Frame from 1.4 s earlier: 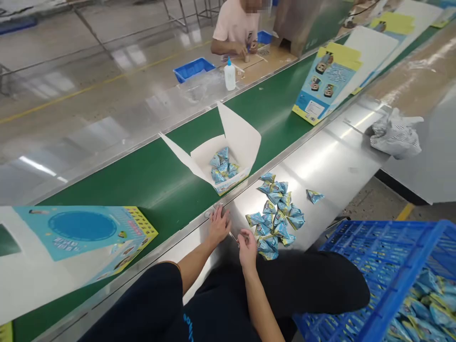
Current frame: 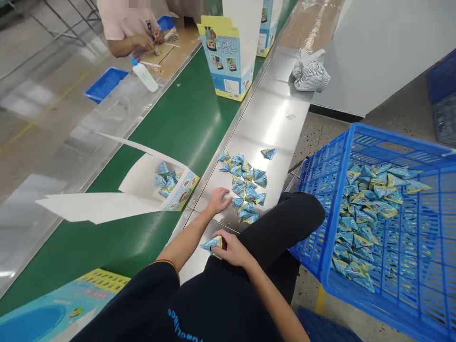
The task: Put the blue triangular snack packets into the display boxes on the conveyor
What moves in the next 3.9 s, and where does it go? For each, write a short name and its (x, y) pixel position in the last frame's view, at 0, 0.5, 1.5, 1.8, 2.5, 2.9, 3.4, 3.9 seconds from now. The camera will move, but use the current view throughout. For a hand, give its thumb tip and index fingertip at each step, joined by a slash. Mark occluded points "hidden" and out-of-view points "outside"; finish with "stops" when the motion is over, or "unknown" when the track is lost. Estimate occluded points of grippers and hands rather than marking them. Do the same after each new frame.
handful of blue triangular snack packets: (212, 244) (217, 232) (246, 193) (260, 214) (270, 234) (272, 235) (340, 201) (358, 191)
left hand: (230, 199)/(231, 194) (210, 189)/(208, 187) (241, 190)/(248, 193) (258, 208)/(260, 210) (271, 220)/(271, 240) (272, 222)/(272, 240) (339, 188)/(352, 205) (345, 178)/(364, 195)
right hand: (214, 247)/(212, 239) (215, 238)/(215, 228) (238, 216)/(247, 195) unknown

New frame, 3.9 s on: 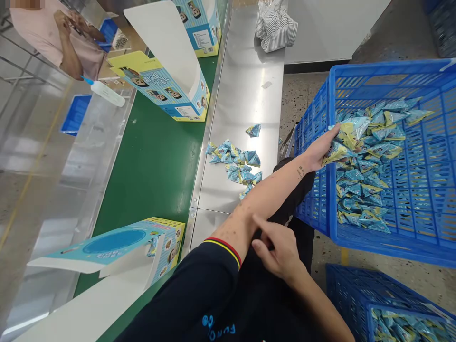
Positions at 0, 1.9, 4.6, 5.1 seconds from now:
handful of blue triangular snack packets: (347, 139) (343, 133) hidden (264, 137)
left hand: (333, 130)/(355, 141) (323, 130)/(340, 126) unknown
right hand: (255, 239)/(250, 212) (248, 237)/(244, 230) (245, 238)/(249, 241) (214, 251)/(208, 257)

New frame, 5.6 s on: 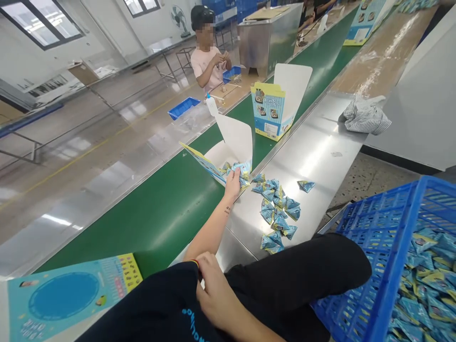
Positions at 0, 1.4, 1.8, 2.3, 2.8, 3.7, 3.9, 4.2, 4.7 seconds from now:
small bunch of blue triangular snack packets: hidden (267, 210) (267, 209) (264, 214) (259, 218) (259, 216) (260, 217) (259, 215) (260, 208)
right hand: (188, 274)/(193, 281) (214, 255)/(217, 258) (227, 255)/(218, 254) (227, 262)/(216, 251) (224, 260)/(218, 254) (225, 265)/(219, 257) (226, 265)/(219, 257) (224, 279)/(221, 268) (245, 268)/(238, 247)

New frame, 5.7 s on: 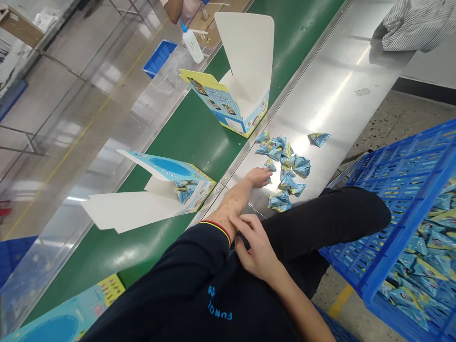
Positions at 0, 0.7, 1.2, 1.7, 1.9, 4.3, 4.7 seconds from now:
small bunch of blue triangular snack packets: (267, 178) (267, 180) (259, 197) (254, 188) (269, 208) (229, 168) (198, 154)
left hand: (268, 182)/(269, 177) (268, 183)/(267, 180) (257, 197)/(262, 199) (258, 195)/(259, 192) (263, 220)/(272, 205) (222, 157)/(239, 158) (190, 151)/(194, 146)
right hand: (242, 236)/(228, 216) (269, 228)/(262, 224) (366, 191)/(363, 184) (365, 191)/(360, 187) (366, 192)/(361, 188) (342, 187)/(339, 191) unknown

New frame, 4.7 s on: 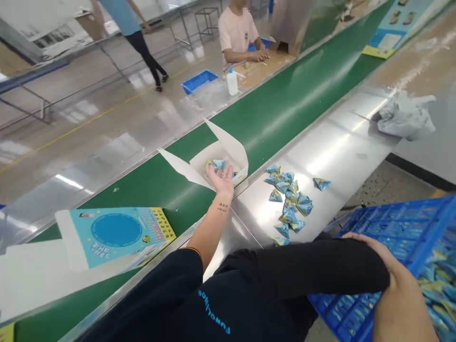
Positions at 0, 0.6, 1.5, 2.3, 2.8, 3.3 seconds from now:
blue triangular snack packet: hidden (283, 229) (256, 203) (256, 202) (255, 192) (263, 204)
blue triangular snack packet: hidden (281, 240) (256, 214) (259, 216) stops
left hand: (213, 164)/(216, 160) (272, 240)/(280, 224) (252, 216)/(255, 213) (253, 202)/(257, 198) (251, 188)/(252, 185) (261, 210)/(264, 206)

